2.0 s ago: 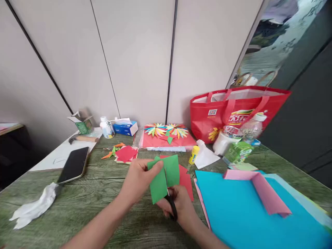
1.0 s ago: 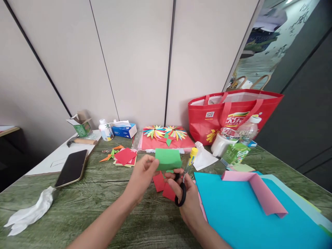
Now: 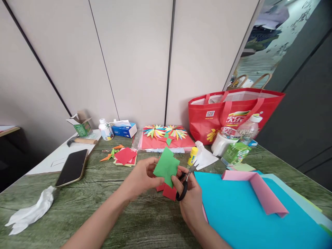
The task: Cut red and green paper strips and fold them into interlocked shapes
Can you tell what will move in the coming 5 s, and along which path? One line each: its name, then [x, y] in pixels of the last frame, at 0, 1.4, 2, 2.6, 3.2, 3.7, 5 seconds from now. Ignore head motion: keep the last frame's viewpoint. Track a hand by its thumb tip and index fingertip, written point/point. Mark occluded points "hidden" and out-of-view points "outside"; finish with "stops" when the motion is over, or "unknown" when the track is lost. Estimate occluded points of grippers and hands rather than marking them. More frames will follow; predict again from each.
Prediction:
black-handled scissors: [184, 183] [168, 198] [168, 197] [168, 197] [168, 196] stops
green paper strip: [167, 167] [159, 161] stops
left hand: [169, 182]/[169, 169] [162, 163]/[161, 160] [162, 164]/[163, 159] [162, 163]/[162, 160] [161, 164]/[163, 160] [163, 163]/[164, 159] [163, 163]/[162, 162]
right hand: [174, 177]/[179, 169] [156, 203]/[154, 191] [156, 204]/[154, 191] [156, 202]/[155, 191] [156, 201]/[155, 191] [155, 199]/[155, 193] [156, 197]/[156, 197]

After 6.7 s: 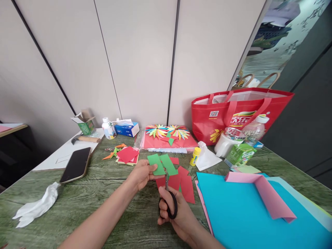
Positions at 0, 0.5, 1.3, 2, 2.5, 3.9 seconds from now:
black-handled scissors: [168, 194] [168, 194] [184, 180] [178, 191] [200, 194] [201, 195]
green paper strip: [156, 165] [158, 175] [159, 171] [149, 183] [142, 174] [136, 173]
green paper offcut: [169, 165] [170, 180] [170, 180] [170, 180] [170, 180] [159, 170]
red paper strip: [188, 189] [188, 189] [180, 198] [166, 200] [165, 196] [165, 173]
left hand: [162, 165]/[162, 163] [161, 170]/[159, 174] [157, 183]/[160, 179] [143, 177]/[147, 176] [136, 174]/[139, 168] [130, 174]/[132, 169]
right hand: [161, 185]/[161, 192] [157, 191]/[159, 199] [173, 173]/[176, 166] [169, 180]/[169, 172] [210, 209]/[200, 187] [158, 179]/[166, 161]

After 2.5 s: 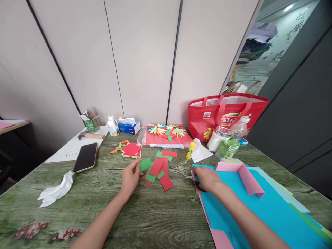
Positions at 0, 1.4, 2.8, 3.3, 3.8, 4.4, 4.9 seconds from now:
green paper strip: [146, 165] [140, 164] [156, 176] [155, 174] stops
green paper offcut: [160, 175] [160, 163] hidden hidden hidden hidden hidden
red paper strip: [166, 182] [165, 165] [163, 160] stops
left hand: [141, 165]/[143, 160] [135, 165]/[137, 161] [156, 176]/[157, 171] [156, 178]/[156, 171] [155, 179]/[157, 167] [155, 176]/[154, 167] [154, 173]/[153, 167]
right hand: [203, 192]/[194, 175] [159, 170]/[166, 155] [159, 174]/[159, 170] [161, 174]/[158, 169] [164, 169]/[162, 168] [159, 174]/[159, 170] [157, 174]/[157, 171]

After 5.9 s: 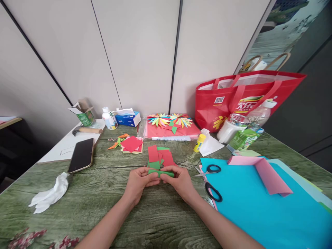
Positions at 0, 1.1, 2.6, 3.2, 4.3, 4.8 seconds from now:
right hand: [161, 176]/[160, 172] [161, 175]/[161, 173] [164, 173]/[165, 167] [162, 175]/[165, 170] [162, 176]/[165, 171] [162, 181]/[162, 170]

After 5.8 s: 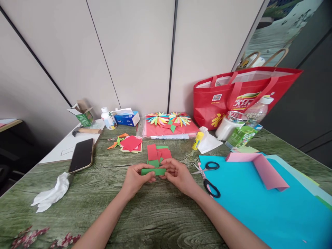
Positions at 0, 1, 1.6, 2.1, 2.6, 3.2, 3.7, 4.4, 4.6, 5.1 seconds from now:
green paper strip: [154, 172] [160, 171] [161, 174] [161, 173] [161, 170] [164, 184] stops
red paper strip: [167, 154] [167, 154] [167, 154] [167, 154] [167, 154] [168, 164] [168, 159] [170, 158] [172, 155] [172, 154]
left hand: [158, 173]/[155, 169] [158, 174]/[157, 167] [161, 176]/[157, 171] [160, 177]/[157, 169] [158, 174]/[154, 166] [157, 184]/[156, 179] [145, 165]/[146, 163] [131, 159]/[134, 155] [123, 154]/[124, 151] [96, 146]/[79, 144]
right hand: [165, 175]/[162, 165] [163, 172]/[161, 169] [161, 177]/[162, 174] [165, 176]/[163, 171] [166, 174]/[166, 166] [168, 168]/[167, 158] [173, 160]/[174, 158] [175, 157]/[176, 160] [171, 159]/[173, 159] [171, 158]/[173, 158]

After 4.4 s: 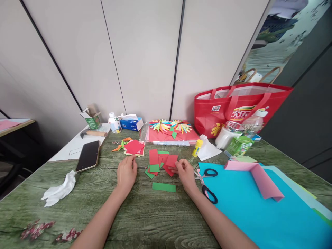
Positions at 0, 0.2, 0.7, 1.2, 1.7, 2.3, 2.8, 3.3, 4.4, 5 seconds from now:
black-handled scissors: [203, 181] [203, 181] [203, 181] [203, 181] [203, 181] [203, 181] [203, 181] [203, 181] [192, 178] [196, 175]
red paper strip: [171, 162] [173, 159] [173, 158] [174, 161] [160, 173] [159, 174] [158, 174] [157, 173] [156, 170] [162, 173]
stack of colored paper with blue top sheet: [253, 204] [253, 204] [253, 204] [253, 204] [253, 204] [260, 214] [265, 218] [266, 219] [263, 216] [263, 216]
folded pink paper: [259, 175] [259, 175] [259, 175] [259, 175] [259, 175] [268, 176] [270, 181] [274, 185] [273, 189] [273, 189]
left hand: [134, 161]/[137, 158] [128, 156]/[129, 153] [102, 148]/[88, 145] [142, 153]/[139, 149] [166, 175]/[164, 173] [162, 169]/[163, 170] [163, 172]/[165, 172] [161, 170]/[162, 171] [162, 173]/[161, 164] [165, 177]/[163, 166]
right hand: [176, 161]/[177, 165] [172, 163]/[174, 164] [172, 162]/[173, 163] [172, 166]/[177, 159] [168, 176]/[162, 171] [212, 168]/[210, 165] [211, 171]/[211, 170] [213, 166]/[214, 169] [189, 167]/[186, 165] [169, 179]/[168, 167]

